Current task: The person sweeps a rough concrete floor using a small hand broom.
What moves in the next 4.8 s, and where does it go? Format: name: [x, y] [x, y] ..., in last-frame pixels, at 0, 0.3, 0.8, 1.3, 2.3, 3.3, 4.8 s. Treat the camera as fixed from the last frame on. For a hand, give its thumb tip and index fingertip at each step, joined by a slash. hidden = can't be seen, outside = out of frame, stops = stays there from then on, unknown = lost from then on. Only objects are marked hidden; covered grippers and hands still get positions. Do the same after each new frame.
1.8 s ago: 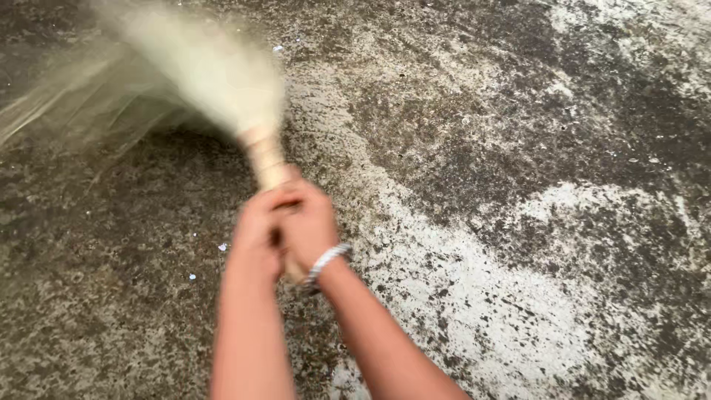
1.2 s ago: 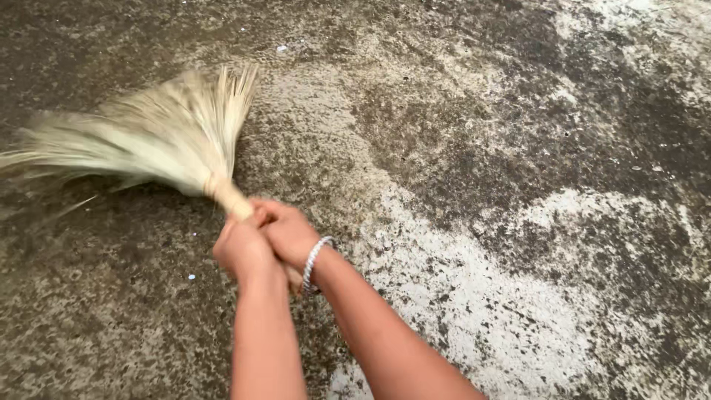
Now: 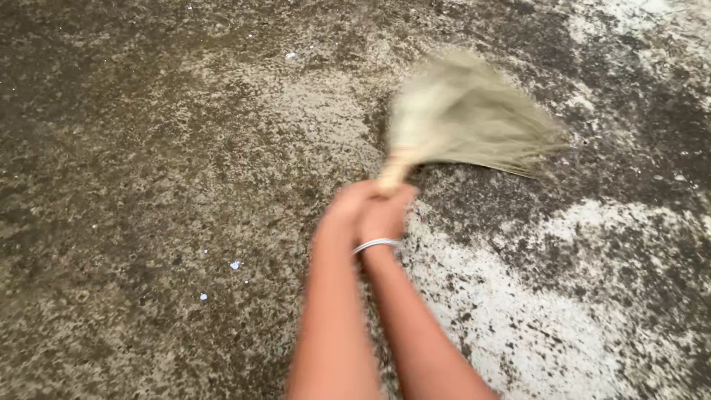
small straw hand broom: [424, 136] [175, 154] [368, 164] [452, 123] [370, 173] [148, 194] [194, 209]
left hand: [387, 194]/[391, 195] [264, 190]/[267, 186] [345, 249]/[351, 240] [409, 218]/[409, 192] [348, 250]/[354, 233] [207, 280]/[209, 265] [253, 276]/[241, 258]
right hand: [373, 189]/[390, 189] [250, 210]/[242, 186] [332, 247]/[349, 237] [387, 224]/[403, 196] [332, 252]/[351, 243] [202, 296]/[203, 270] [248, 289]/[245, 270]

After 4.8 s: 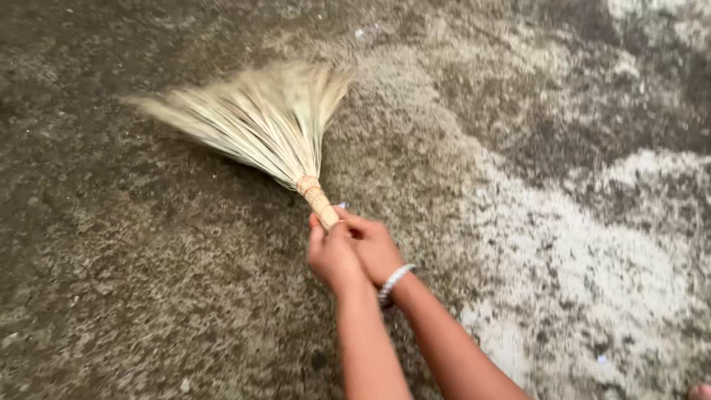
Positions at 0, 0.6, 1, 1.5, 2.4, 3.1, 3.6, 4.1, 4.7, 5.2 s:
small straw hand broom: [291, 158] [339, 173] [593, 152] [362, 209] [476, 184] [492, 176] [391, 212] [595, 219] [582, 181] [387, 177]
left hand: [343, 218]/[327, 205] [406, 230]/[383, 221] [579, 232]/[570, 210] [424, 270]/[413, 254] [494, 287]/[492, 270] [515, 291]/[492, 258] [428, 293]/[419, 278] [546, 274]/[541, 268] [517, 268]/[516, 268] [433, 264]/[426, 258]
right hand: [339, 230]/[334, 213] [410, 243]/[401, 224] [560, 237]/[565, 219] [430, 288]/[418, 275] [479, 299]/[470, 285] [487, 290]/[484, 265] [414, 301]/[408, 285] [529, 268]/[526, 262] [501, 275]/[498, 255] [419, 271]/[417, 240]

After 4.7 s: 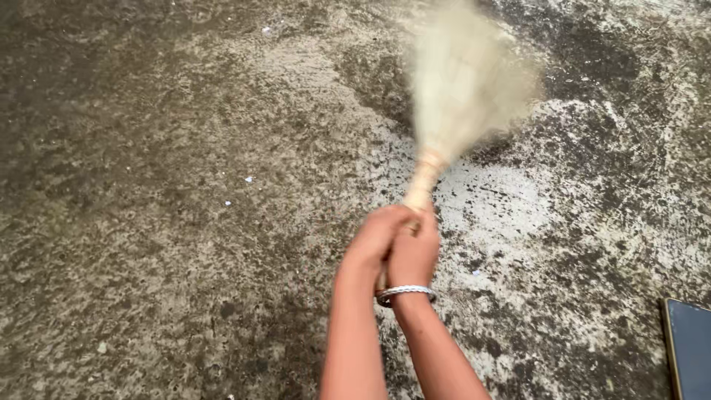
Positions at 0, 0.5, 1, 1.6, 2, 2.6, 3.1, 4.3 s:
small straw hand broom: [444, 131] [284, 154] [315, 182] [424, 175] [230, 191] [209, 229] [413, 188] [320, 161]
left hand: [406, 215]/[410, 217] [338, 226]/[335, 223] [318, 260]/[323, 258] [371, 234]/[373, 238] [295, 269]/[274, 269] [252, 306]/[243, 308] [361, 254]/[364, 255] [342, 262]/[334, 246]
right hand: [396, 225]/[394, 209] [328, 235]/[327, 209] [312, 261]/[315, 248] [381, 227]/[378, 222] [284, 267]/[284, 236] [237, 308]/[244, 275] [347, 250]/[346, 249] [323, 259]/[322, 248]

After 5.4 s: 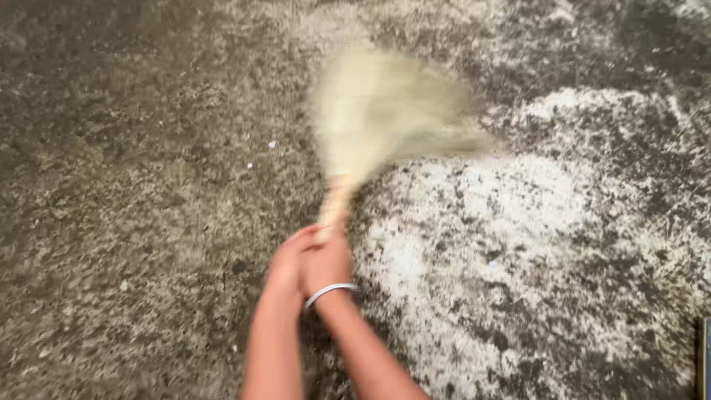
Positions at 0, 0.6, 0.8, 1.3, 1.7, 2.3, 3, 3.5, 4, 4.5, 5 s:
small straw hand broom: [355, 153] [484, 142] [273, 166] [495, 111] [202, 141] [243, 175] [289, 159] [494, 74] [224, 155] [301, 182] [460, 196]
left hand: [320, 240]/[323, 225] [374, 213]/[380, 204] [287, 269]/[280, 242] [299, 293]/[264, 222] [296, 296]/[271, 224] [302, 291]/[274, 222] [303, 296]/[273, 229] [303, 286]/[277, 228] [304, 285]/[278, 232] [274, 233]/[251, 225] [408, 250]/[411, 258]
right hand: [316, 233]/[335, 212] [402, 194]/[441, 179] [284, 247]/[287, 219] [438, 162]/[436, 152] [291, 196]/[280, 182] [286, 256]/[275, 228] [316, 246]/[307, 222] [457, 151]/[469, 125] [299, 252]/[303, 188] [313, 289]/[312, 271] [366, 255]/[369, 251]

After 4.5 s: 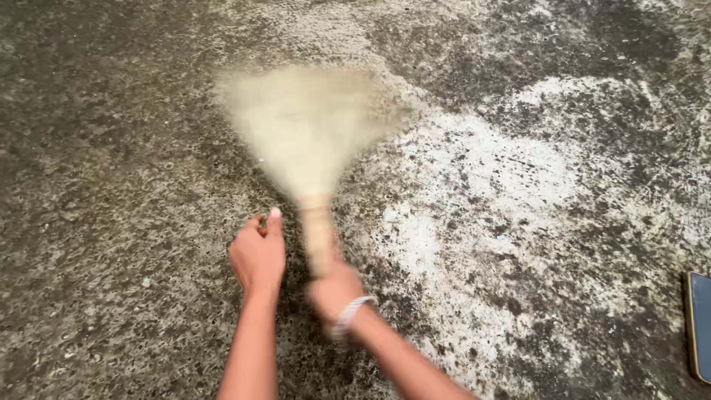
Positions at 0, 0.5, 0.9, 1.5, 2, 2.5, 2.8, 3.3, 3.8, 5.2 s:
small straw hand broom: [309, 169] [465, 174] [207, 160] [193, 201] [423, 148] [410, 63] [342, 96] [414, 107] [205, 159] [313, 131]
left hand: [283, 220]/[259, 214] [417, 229]/[418, 237] [281, 207]/[291, 218] [266, 233]/[274, 239] [389, 208]/[381, 213] [383, 150]/[391, 152] [341, 160]/[346, 163] [370, 176]/[374, 177] [241, 237]/[251, 229] [310, 224]/[309, 203]
right hand: [326, 272]/[323, 256] [379, 235]/[379, 232] [281, 250]/[271, 221] [271, 273]/[261, 245] [361, 223]/[371, 223] [379, 159]/[384, 158] [339, 165]/[334, 171] [352, 196]/[355, 178] [239, 272]/[238, 250] [298, 250]/[299, 224]

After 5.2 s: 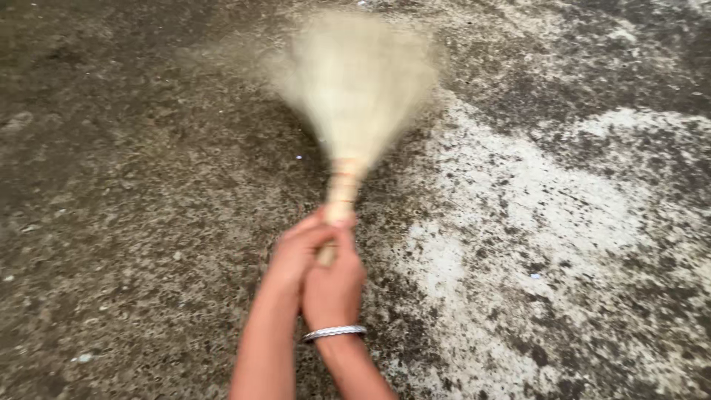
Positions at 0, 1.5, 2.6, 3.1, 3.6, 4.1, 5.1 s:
small straw hand broom: [350, 136] [234, 158] [121, 248] [241, 217] [182, 232] [315, 158] [301, 214]
left hand: [333, 227]/[336, 205] [270, 234]/[277, 244] [178, 275]/[194, 282] [246, 286]/[256, 293] [212, 301]/[221, 311] [325, 238]/[331, 246] [307, 282]/[308, 296]
right hand: [317, 250]/[323, 225] [255, 278]/[258, 259] [161, 318]/[169, 301] [214, 331]/[233, 293] [176, 355]/[199, 314] [290, 286]/[304, 246] [266, 320]/[266, 306]

